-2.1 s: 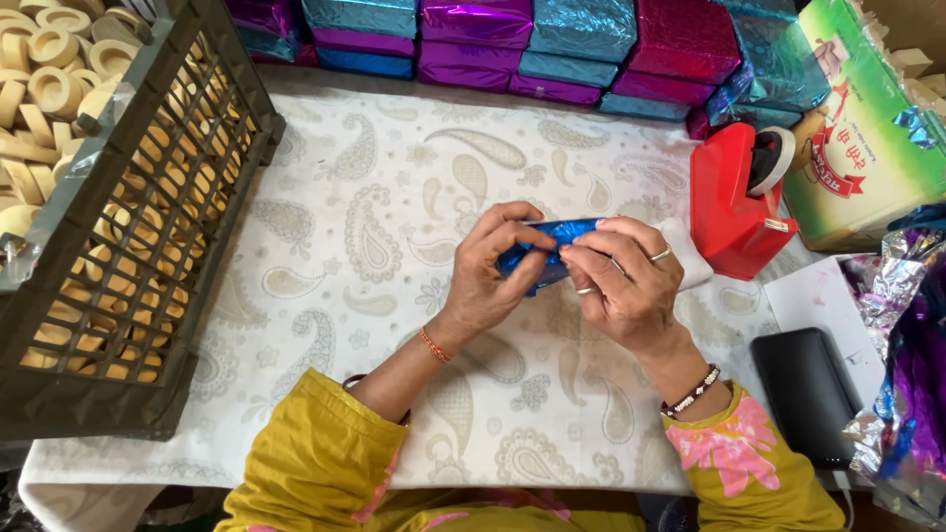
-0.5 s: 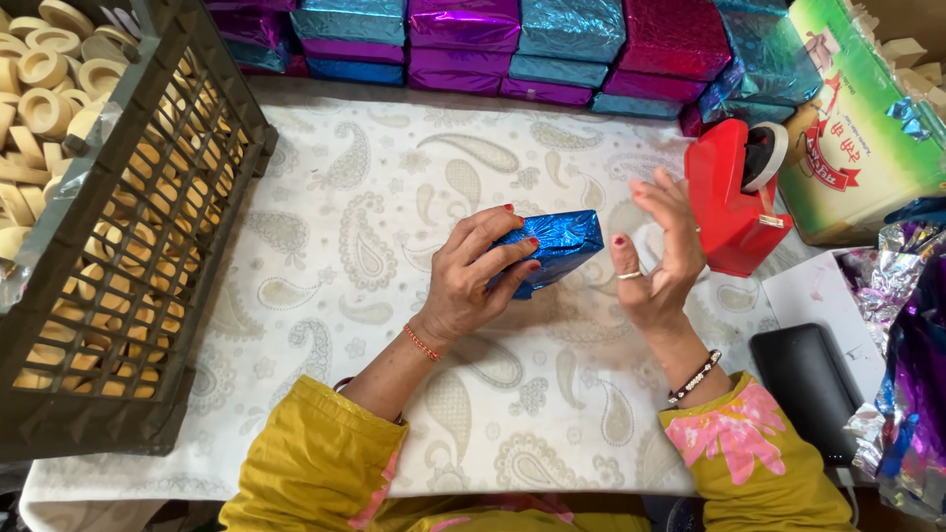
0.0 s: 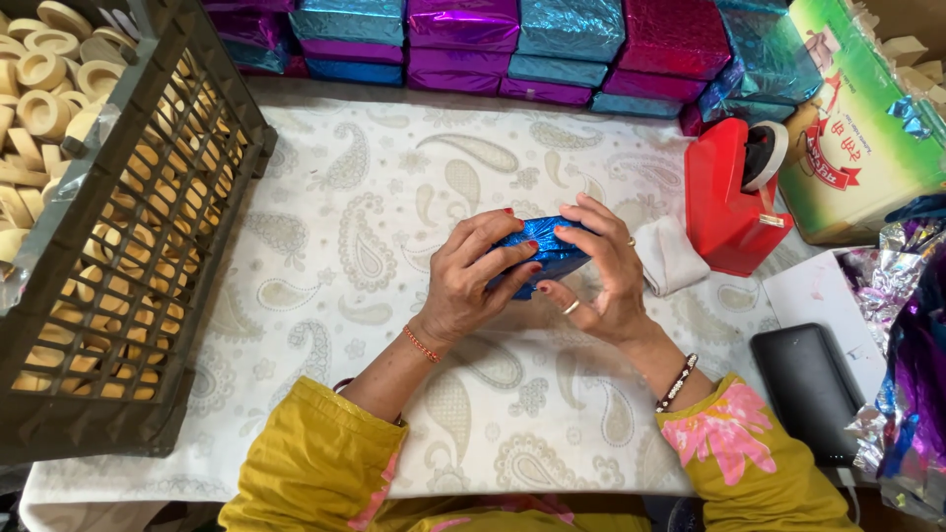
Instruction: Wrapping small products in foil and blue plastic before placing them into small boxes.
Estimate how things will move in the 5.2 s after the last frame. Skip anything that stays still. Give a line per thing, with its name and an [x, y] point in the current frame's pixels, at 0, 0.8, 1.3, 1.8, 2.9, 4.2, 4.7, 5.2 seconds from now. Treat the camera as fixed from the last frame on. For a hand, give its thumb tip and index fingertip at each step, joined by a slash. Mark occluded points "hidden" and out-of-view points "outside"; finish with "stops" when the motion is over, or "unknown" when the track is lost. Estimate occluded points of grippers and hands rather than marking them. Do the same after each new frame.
right hand: [537, 284]/[560, 230] [543, 271]/[556, 240] [542, 268]/[558, 238] [544, 267]/[560, 237] [782, 181]/[790, 188] [786, 195]/[783, 189] [781, 207]/[803, 192] [770, 222]/[790, 218]

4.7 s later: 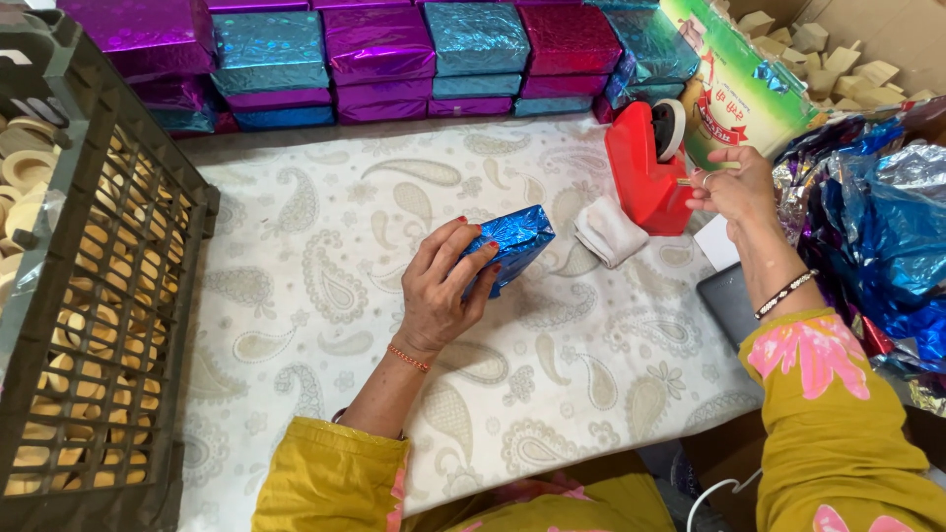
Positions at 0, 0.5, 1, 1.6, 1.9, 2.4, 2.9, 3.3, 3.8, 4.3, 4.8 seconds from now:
left hand: [494, 263]/[492, 248] [493, 261]/[492, 246] [495, 262]/[493, 245] [492, 264]/[493, 247] [491, 264]/[493, 246] [491, 263]/[492, 245] [493, 260]/[495, 244] [506, 271]/[506, 253] [517, 281]/[520, 269] [517, 289]/[524, 278] [519, 280]/[519, 266]
right hand: [695, 172]/[710, 157] [690, 187]/[705, 180] [694, 192]/[699, 191] [702, 186]/[689, 199] [694, 192]/[689, 200] [692, 193]/[688, 202] [694, 192]/[689, 198] [619, 225]/[610, 229] [548, 263]/[547, 274] [548, 272]/[556, 289] [548, 269]/[548, 275]

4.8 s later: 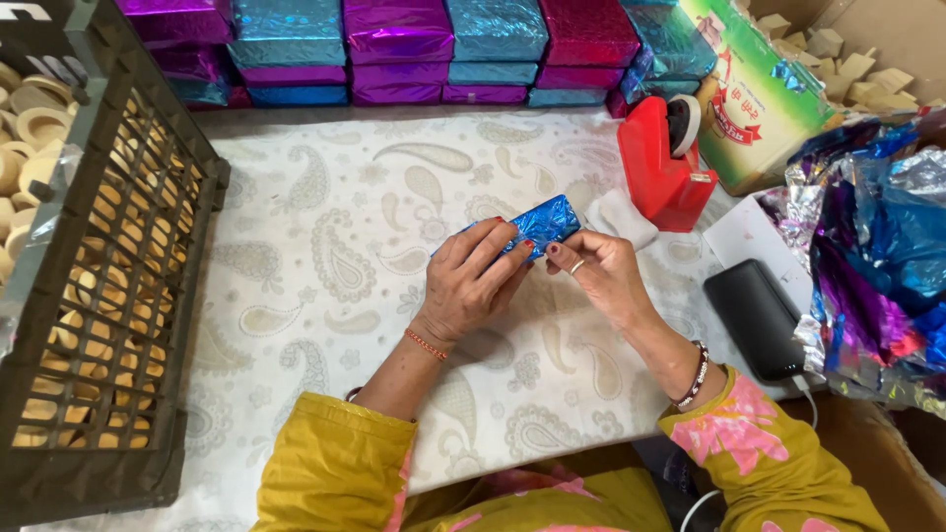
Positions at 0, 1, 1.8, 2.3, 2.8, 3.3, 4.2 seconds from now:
small box wrapped in shiny blue foil: [529, 232] [522, 225] [495, 213] [475, 203] [492, 218] [499, 200] [521, 189]
left hand: [526, 260]/[526, 245] [523, 258]/[483, 184] [505, 236]/[454, 199] [482, 221]/[460, 201] [465, 211]/[485, 206] [483, 226]/[477, 202] [491, 238]/[488, 210]
right hand: [553, 252]/[553, 259] [545, 241]/[538, 217] [547, 236]/[542, 209] [550, 231]/[542, 209] [543, 250]/[539, 214] [549, 253]/[537, 236] [570, 222]/[549, 212]

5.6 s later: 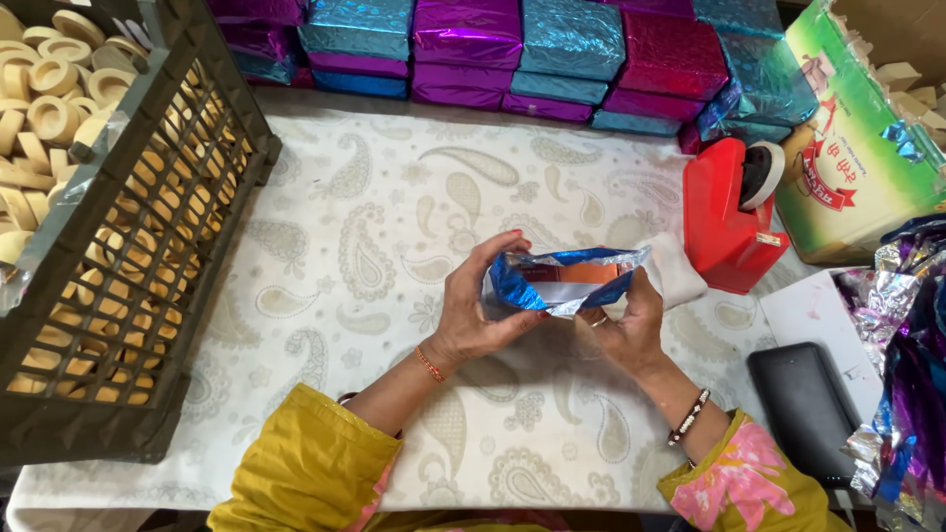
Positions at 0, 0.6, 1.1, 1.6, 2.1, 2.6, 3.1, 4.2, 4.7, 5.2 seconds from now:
small box wrapped in shiny blue foil: [566, 281] [561, 269] [557, 260] [562, 257] [562, 278] [573, 303] [575, 313] [573, 303] stops
left hand: [544, 313]/[517, 235] [518, 294]/[483, 252] [498, 267]/[479, 267] [489, 267]/[483, 264] [534, 307]/[515, 235] [567, 339]/[537, 267] [551, 326]/[539, 286] [537, 321]/[523, 310] [542, 322]/[534, 305] [545, 311]/[536, 279]
right hand: [574, 301]/[602, 259] [579, 285]/[614, 258] [587, 280]/[605, 257] [598, 276]/[624, 247] [575, 305]/[606, 270] [584, 316]/[602, 272] [576, 311]/[595, 288] [576, 305]/[585, 282] stops

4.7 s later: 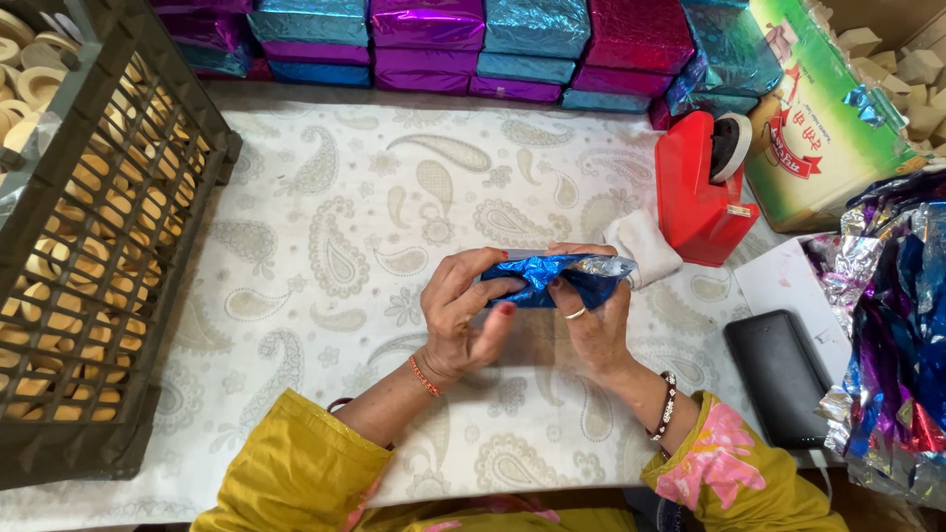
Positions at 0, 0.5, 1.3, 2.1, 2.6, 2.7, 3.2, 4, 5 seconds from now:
small box wrapped in shiny blue foil: [548, 281] [548, 279] [530, 265] [538, 283] [532, 273] [531, 273] [537, 289] [540, 264] [539, 265]
left hand: [521, 299]/[512, 283] [524, 288]/[514, 256] [513, 269]/[499, 249] [509, 284]/[504, 263] [508, 272]/[502, 254] [511, 273]/[504, 256] [522, 287]/[513, 267] [521, 259]/[517, 243] [526, 271]/[509, 232]
right hand: [553, 279]/[564, 256] [554, 282]/[565, 254] [572, 272]/[594, 270] [580, 289]/[596, 271] [575, 275]/[605, 267] [572, 274]/[598, 274] [564, 292]/[590, 291] [571, 264]/[587, 231] [572, 269]/[580, 252]

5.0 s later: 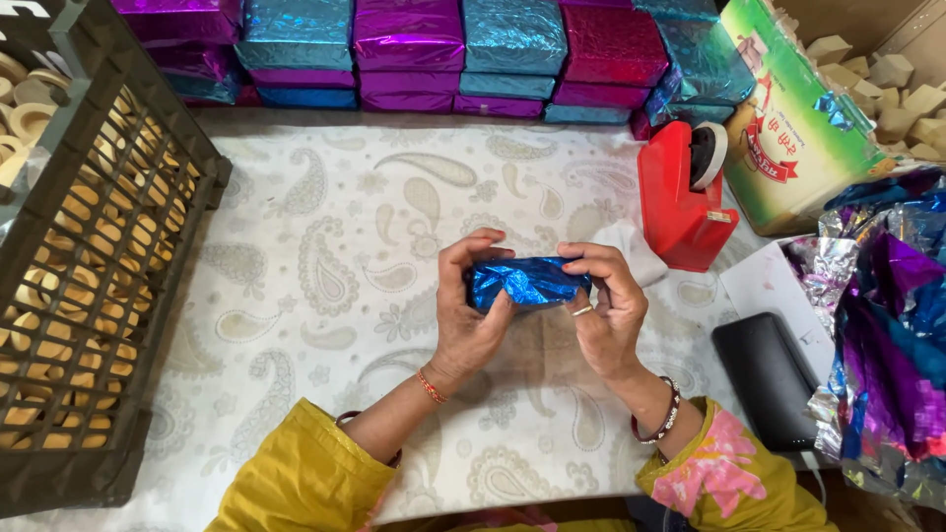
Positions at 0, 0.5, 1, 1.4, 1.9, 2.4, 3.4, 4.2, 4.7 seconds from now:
left hand: [516, 289]/[498, 251] [528, 293]/[509, 287] [518, 298]/[513, 278] [527, 289]/[514, 249] [521, 292]/[529, 281] [518, 289]/[531, 281] [542, 297]/[529, 263] [517, 274]/[519, 261] [520, 275]/[519, 261]
right hand: [562, 285]/[569, 269] [564, 282]/[575, 269] [572, 278]/[584, 269] [569, 279]/[584, 269] [563, 291]/[581, 285] [566, 308]/[565, 287] [562, 284]/[578, 279] [563, 290]/[571, 281] [574, 283]/[585, 272]

